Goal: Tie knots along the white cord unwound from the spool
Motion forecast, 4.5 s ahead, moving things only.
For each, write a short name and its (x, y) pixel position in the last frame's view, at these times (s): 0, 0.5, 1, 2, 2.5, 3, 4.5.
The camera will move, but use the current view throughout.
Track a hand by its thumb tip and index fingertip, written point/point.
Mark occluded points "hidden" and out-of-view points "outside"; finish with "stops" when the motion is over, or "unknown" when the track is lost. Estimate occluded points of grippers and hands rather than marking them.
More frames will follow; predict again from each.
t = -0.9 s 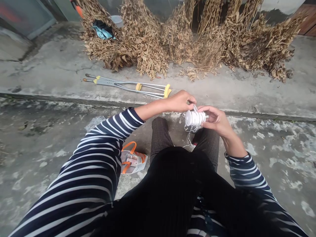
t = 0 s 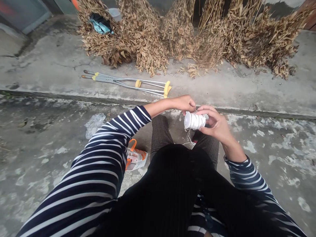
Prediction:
white cord spool: (195, 120) (200, 115) (222, 96) (223, 99) (244, 84) (262, 81) (245, 87)
white knotted cord: (189, 136) (190, 131) (191, 124) (194, 123) (192, 119) (171, 96) (192, 124)
left hand: (193, 112)/(191, 114) (198, 117)/(195, 119) (206, 109)/(210, 101) (209, 112)/(206, 115) (194, 116)/(192, 119) (176, 93)/(177, 94) (203, 108)/(200, 113)
right hand: (198, 128)/(197, 116) (202, 123)/(204, 110) (226, 102)/(223, 92) (228, 105)/(223, 93) (244, 93)/(242, 87) (267, 89)/(266, 84) (247, 93)/(251, 88)

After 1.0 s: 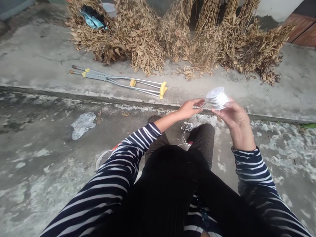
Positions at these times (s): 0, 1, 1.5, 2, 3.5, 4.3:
white cord spool: (217, 99) (218, 102) (238, 89) (253, 87) (238, 91) (213, 101)
white knotted cord: (187, 126) (190, 124) (189, 121) (167, 98) (188, 125) (184, 132)
left hand: (202, 112)/(205, 103) (205, 114)/(202, 117) (190, 118)/(188, 121) (173, 94)/(173, 96) (199, 110)/(196, 115) (207, 106)/(208, 106)
right hand: (221, 104)/(218, 96) (223, 108)/(218, 97) (238, 97)/(236, 91) (258, 94)/(257, 89) (240, 97)/(244, 92) (218, 105)/(215, 96)

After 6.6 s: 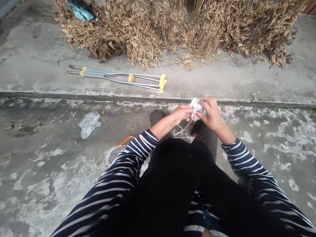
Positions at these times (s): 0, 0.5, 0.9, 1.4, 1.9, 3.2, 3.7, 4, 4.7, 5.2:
white cord spool: (197, 107) (202, 105) (213, 99) (212, 97) (208, 98) (215, 95) (208, 99) (207, 97) (213, 87) (195, 108)
white knotted cord: (184, 130) (182, 127) (180, 126) (185, 125) (187, 127) (179, 121) (187, 130) (186, 130) (187, 125) (182, 118)
left hand: (195, 111)/(195, 114) (196, 113)/(194, 117) (185, 120)/(183, 122) (188, 103)/(189, 103) (204, 106)/(204, 111) (186, 114)/(185, 113) (206, 105)/(205, 110) (202, 112)/(202, 114) (195, 115)/(194, 118) (190, 87)/(191, 90)
right hand: (196, 111)/(196, 104) (201, 109)/(200, 103) (212, 104)/(211, 97) (211, 102)/(210, 93) (207, 103)/(206, 95) (213, 101)/(213, 92) (208, 103)/(206, 96) (208, 102)/(205, 95) (214, 92)/(211, 84) (194, 111)/(196, 102)

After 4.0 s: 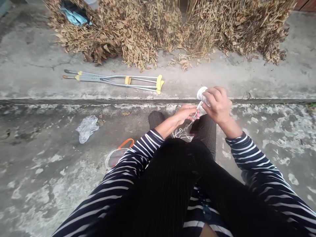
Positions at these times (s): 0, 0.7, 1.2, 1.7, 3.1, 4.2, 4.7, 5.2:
white cord spool: (203, 95) (209, 85) (192, 107) (191, 114) (200, 122) (203, 127) (203, 119) (215, 110)
white knotted cord: (185, 129) (185, 125) (180, 117) (176, 118) (185, 130) (176, 124) (182, 126) (180, 126)
left hand: (199, 110)/(200, 112) (193, 114)/(192, 117) (186, 86)/(188, 89) (187, 99)/(186, 100) (195, 111)/(199, 110) (186, 112)/(182, 113) (196, 109)/(196, 111) (191, 114)/(188, 118)
right hand: (205, 101)/(202, 94) (210, 90)/(207, 83) (191, 110)/(193, 101) (188, 119)/(189, 111) (206, 127)/(204, 115) (213, 132)/(206, 119) (211, 121)/(206, 110) (219, 109)/(212, 104)

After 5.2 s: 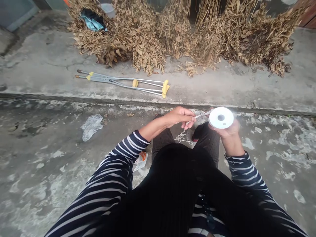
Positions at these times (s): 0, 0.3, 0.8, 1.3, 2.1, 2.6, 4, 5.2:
white cord spool: (221, 118) (222, 116) (290, 88) (274, 92) (233, 99) (208, 119) (200, 128) (201, 127)
white knotted cord: (185, 132) (182, 129) (175, 118) (170, 92) (192, 118) (187, 123) (184, 124) (185, 126)
left hand: (197, 120)/(194, 124) (189, 118)/(190, 122) (177, 108)/(173, 111) (199, 90)/(198, 88) (208, 100)/(206, 105) (201, 106)/(202, 106) (190, 112)/(191, 113) (193, 118)/(195, 118)
right hand: (225, 118)/(218, 112) (227, 116)/(219, 108) (302, 91)/(296, 78) (283, 94)/(290, 74) (240, 98)/(234, 91) (208, 128)/(209, 110) (201, 133)/(196, 121) (206, 130)/(202, 118)

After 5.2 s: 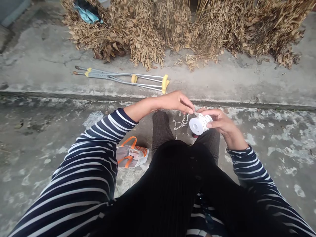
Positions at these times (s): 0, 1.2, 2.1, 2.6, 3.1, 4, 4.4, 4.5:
white cord spool: (200, 124) (198, 121) (197, 117) (195, 117) (193, 122) (197, 121) stops
left hand: (191, 115)/(193, 114) (192, 109)/(192, 111) (193, 103)/(193, 103) (187, 107)/(190, 107) (189, 112)/(189, 112) (193, 112)/(194, 113) (191, 112)/(192, 116) (190, 113)/(190, 116)
right hand: (205, 127)/(200, 115) (198, 126)/(194, 117) (196, 122)/(193, 112) (194, 122)/(192, 112) (196, 126)/(191, 114) (199, 124)/(196, 114) stops

